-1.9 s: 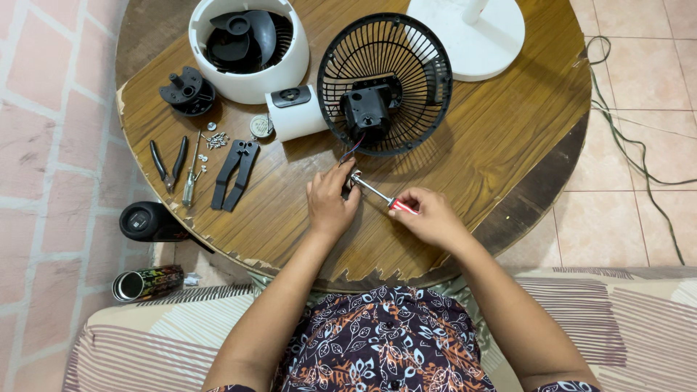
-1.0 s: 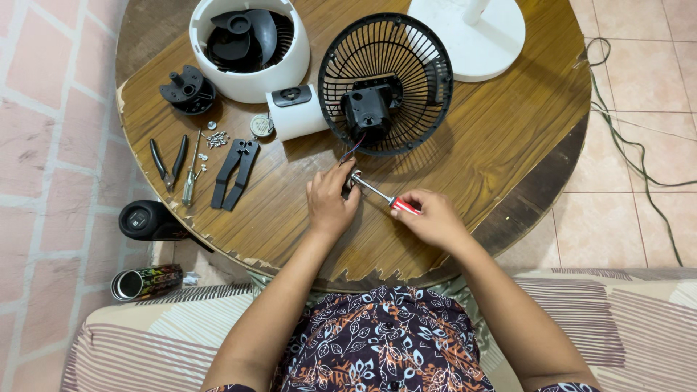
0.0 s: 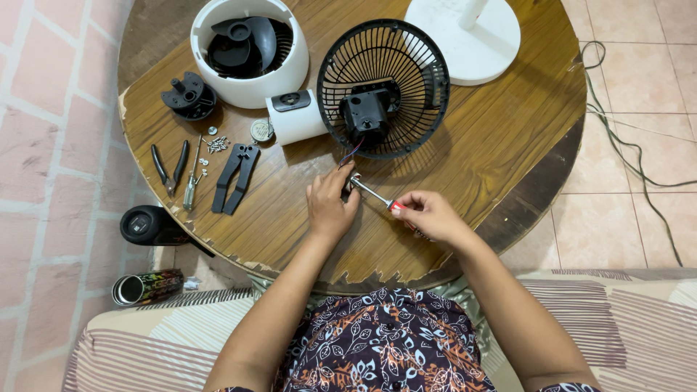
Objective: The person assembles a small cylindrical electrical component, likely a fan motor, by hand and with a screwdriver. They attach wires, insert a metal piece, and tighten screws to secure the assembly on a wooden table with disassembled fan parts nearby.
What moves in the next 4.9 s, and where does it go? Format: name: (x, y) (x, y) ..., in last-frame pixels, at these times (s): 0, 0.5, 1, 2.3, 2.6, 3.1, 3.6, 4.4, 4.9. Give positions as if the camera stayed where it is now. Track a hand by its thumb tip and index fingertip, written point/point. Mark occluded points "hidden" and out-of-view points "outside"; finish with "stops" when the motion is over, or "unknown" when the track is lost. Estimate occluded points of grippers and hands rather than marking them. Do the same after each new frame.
right hand: (394, 212)/(394, 211) (391, 221)/(401, 198) (394, 210)/(393, 214) (386, 228)/(394, 197) (394, 224)/(399, 214) (387, 230)/(393, 207) (395, 214)/(391, 221) (394, 215)/(389, 222) (395, 228)/(406, 213)

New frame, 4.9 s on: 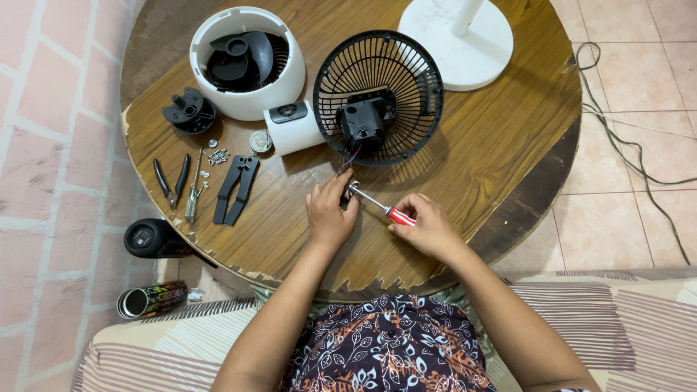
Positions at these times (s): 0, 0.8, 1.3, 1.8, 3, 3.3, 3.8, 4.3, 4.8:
right hand: (393, 227)/(403, 212) (387, 228)/(394, 211) (393, 212)/(387, 218) (389, 222)/(395, 212) (389, 207)/(389, 219) (388, 219)/(399, 205) (388, 209)/(386, 219) (391, 216)/(401, 207) (389, 207)/(389, 202)

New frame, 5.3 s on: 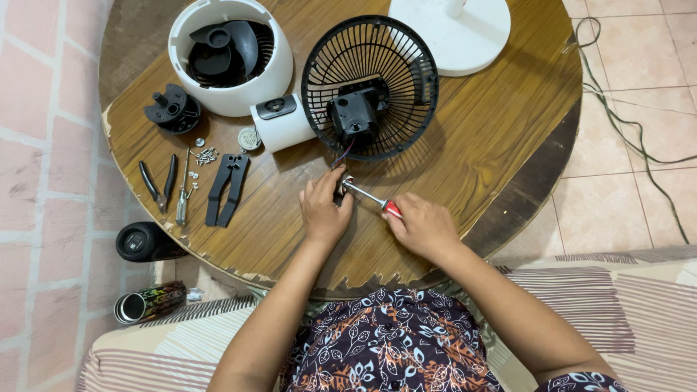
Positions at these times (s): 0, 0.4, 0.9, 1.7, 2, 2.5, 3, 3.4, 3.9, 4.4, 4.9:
screwdriver with red-striped flag handle: (389, 207) (387, 206) (385, 210) (387, 206) (387, 207) (386, 210) (384, 203) (385, 202) (383, 202) (388, 204) (434, 182)
right hand: (387, 216)/(400, 211) (385, 212)/(397, 212) (378, 221)/(393, 215) (383, 211)/(398, 219) (384, 208)/(390, 223) (377, 217)/(390, 224) (374, 205)/(397, 207) (377, 202)/(393, 210) (377, 199)/(395, 217) (380, 207)/(400, 220) (440, 196)/(440, 176)

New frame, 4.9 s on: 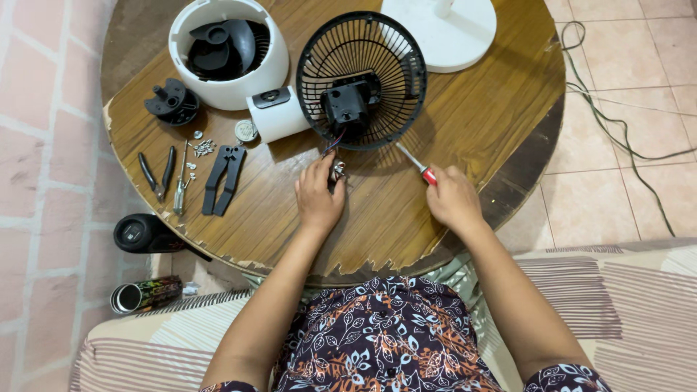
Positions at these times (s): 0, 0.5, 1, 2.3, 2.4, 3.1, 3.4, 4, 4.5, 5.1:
screwdriver with red-striped flag handle: (427, 173) (449, 141) stops
small cylindrical metal motor with wires: (337, 171) (334, 169) (334, 169) (328, 158) stops
left hand: (342, 182)/(331, 154) (340, 181)/(330, 154) (340, 178)/(334, 151) (185, 195)/(184, 196) (180, 196)/(179, 197) (179, 197)/(177, 194) (181, 194)/(179, 195) (183, 195)/(182, 196) (182, 195)/(181, 195) (189, 196)/(187, 197)
right hand: (432, 185)/(433, 166) (447, 157)/(461, 140) (443, 157)/(463, 137) (279, 205)/(273, 191) (268, 202)/(263, 189) (205, 186)/(192, 177) (180, 177)/(173, 173) (170, 170)/(176, 169) (173, 172)/(169, 169) (222, 170)/(213, 172)

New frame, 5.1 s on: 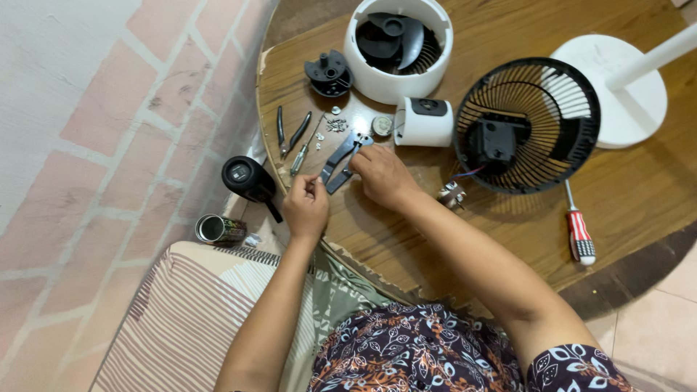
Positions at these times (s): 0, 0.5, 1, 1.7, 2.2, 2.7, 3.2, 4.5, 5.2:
small cylindrical metal motor with wires: (451, 196) (451, 196) (451, 196) (445, 204) (442, 204) (450, 207) (453, 210) stops
thin metal screw: hidden hidden hidden (478, 218) (473, 223) (471, 228) (467, 230) hidden hidden
left hand: (318, 179)/(316, 178) (329, 183)/(326, 184) (408, 208)/(405, 200) (458, 221)/(447, 191) (453, 213)/(443, 200) (457, 206)/(446, 205) (460, 208)/(449, 206) stops
right hand: (362, 169)/(354, 168) (433, 198)/(416, 190) (479, 217)/(480, 209) (482, 222)/(486, 220) (475, 229)/(482, 227) (470, 232)/(480, 232) (466, 236)/(476, 233) (459, 237)/(475, 236) (468, 230)/(478, 225)

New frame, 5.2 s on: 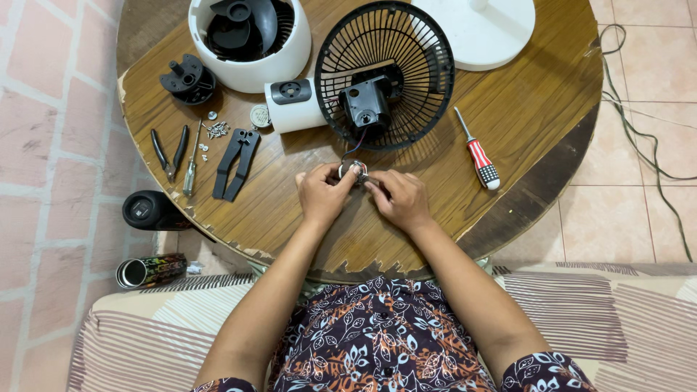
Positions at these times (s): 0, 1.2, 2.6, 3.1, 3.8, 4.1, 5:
screwdriver with red-striped flag handle: (475, 148) (475, 148) (488, 150) (465, 167) (381, 173) (379, 177) (393, 166)
small cylindrical metal motor with wires: (353, 172) (356, 171) (363, 170) (363, 170) (355, 170) (354, 171) (365, 165)
left hand: (357, 170)/(347, 170) (348, 175)/(344, 166) (465, 192)/(461, 186) (415, 189)/(412, 187) (344, 192)/(341, 164) (348, 188)/(344, 166) (359, 169)/(354, 165)
right hand: (367, 185)/(373, 177) (379, 179)/(383, 166) (481, 170)/(500, 166) (459, 181)/(474, 174) (380, 182)/(388, 171) (378, 182)/(386, 172) (381, 170)/(394, 167)

